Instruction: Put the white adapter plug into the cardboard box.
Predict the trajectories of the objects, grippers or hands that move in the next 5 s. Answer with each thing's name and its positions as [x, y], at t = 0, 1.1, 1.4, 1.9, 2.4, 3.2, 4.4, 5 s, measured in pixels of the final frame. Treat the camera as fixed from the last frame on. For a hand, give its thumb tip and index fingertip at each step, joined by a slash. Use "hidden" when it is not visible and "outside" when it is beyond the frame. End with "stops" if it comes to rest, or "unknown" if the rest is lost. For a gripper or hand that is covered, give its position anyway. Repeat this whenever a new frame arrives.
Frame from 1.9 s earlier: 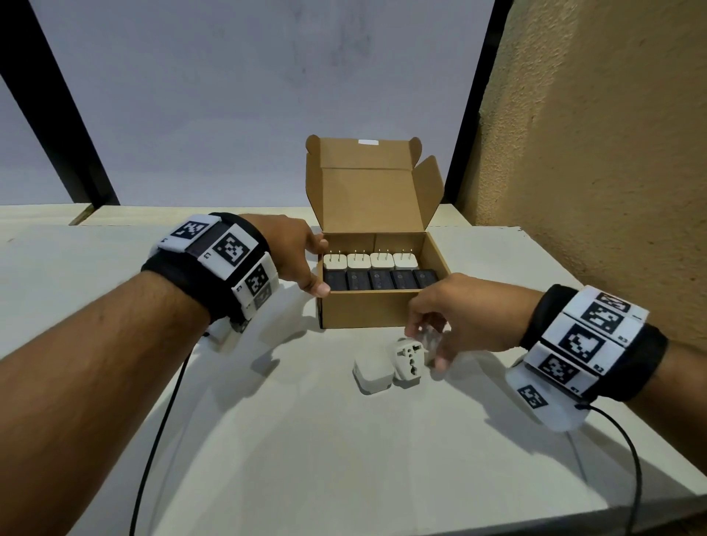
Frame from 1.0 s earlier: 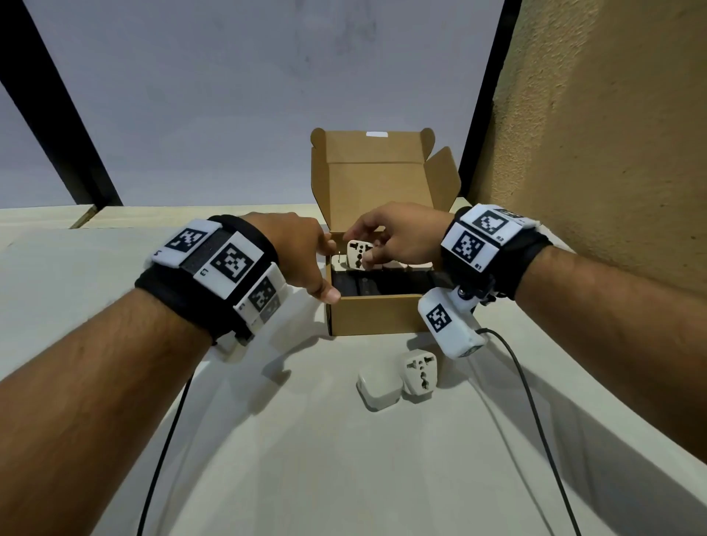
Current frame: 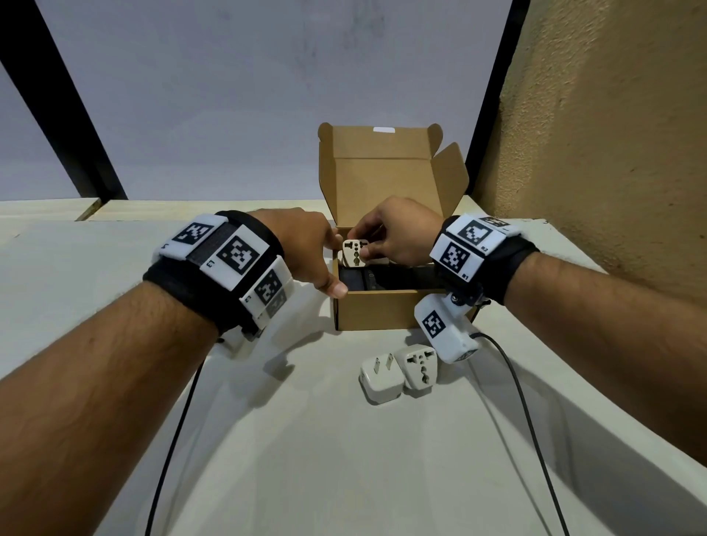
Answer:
white adapter plug: [418, 367] [414, 363] [406, 259] [380, 251] stops
white adapter plug: [381, 379] [381, 379] [381, 379] [381, 379] [381, 379] [379, 379] [418, 232] [410, 249]
right hand: [357, 253]/[348, 238] [417, 368]/[399, 341] [409, 258]/[396, 244] [380, 250]/[375, 241] [378, 252]/[374, 228] [380, 391]/[347, 354] [407, 249]/[398, 222] [413, 261]/[395, 233]

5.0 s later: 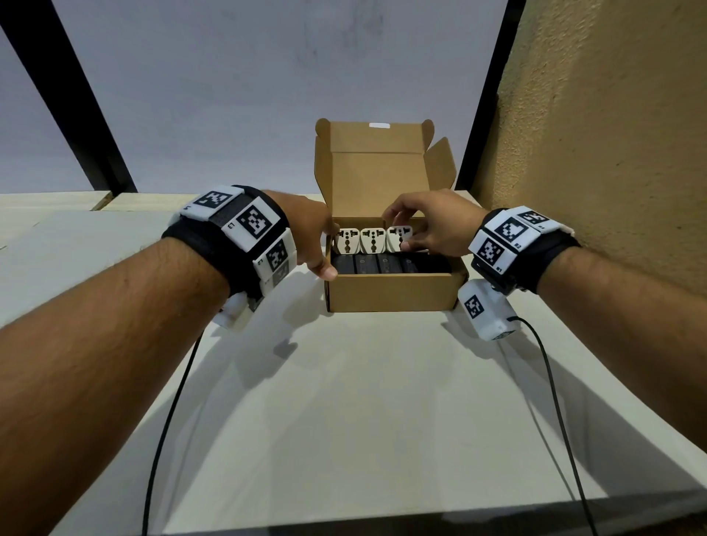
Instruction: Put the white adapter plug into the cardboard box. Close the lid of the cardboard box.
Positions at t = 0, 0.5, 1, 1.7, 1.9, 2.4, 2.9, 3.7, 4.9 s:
cardboard box with hinged lid: [382, 221] [382, 221] [382, 221] [382, 221] [382, 221] [388, 207] [396, 201] [394, 203] [398, 213]
left hand: [338, 276]/[335, 231] [338, 275]/[336, 229] [339, 276]/[336, 230] [324, 229]/[314, 209] [310, 173]/[299, 198] [294, 112]/[318, 158] [342, 145]/[336, 151] [339, 148]/[335, 152] [321, 144]/[346, 170]
right hand: [401, 249]/[386, 222] [399, 248]/[391, 225] [398, 250]/[386, 223] [463, 211]/[459, 213] [463, 195]/[472, 164] [455, 146]/[446, 134] [448, 176]/[474, 210] [353, 303]/[341, 272] [496, 137]/[451, 145]

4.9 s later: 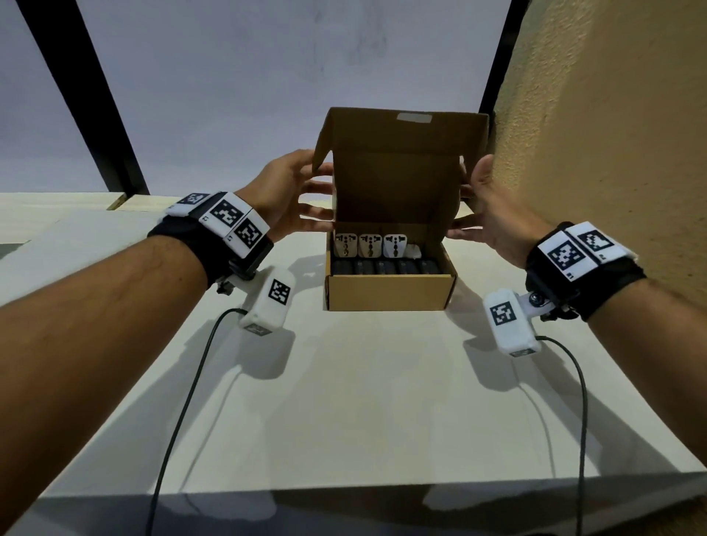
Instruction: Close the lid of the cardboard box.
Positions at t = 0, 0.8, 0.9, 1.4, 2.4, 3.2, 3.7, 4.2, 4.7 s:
cardboard box with hinged lid: [394, 219] [394, 264] [392, 266] [390, 276] [391, 276] [390, 276] [392, 277] [387, 276] [384, 272]
left hand: [326, 155]/[348, 179] [351, 230]/[354, 229] [350, 233]/[356, 234] [351, 263]/[354, 243] [342, 290]/[326, 304] [347, 308]/[322, 274] [341, 317]/[331, 251] [338, 318]/[345, 254] [335, 308]/[341, 257]
right hand: [480, 153]/[444, 159] [459, 220]/[435, 235] [441, 237]/[429, 234] [424, 264]/[423, 271] [435, 282]/[452, 254] [440, 295]/[451, 265] [442, 309]/[449, 263] [435, 315]/[432, 258] [427, 309]/[426, 258]

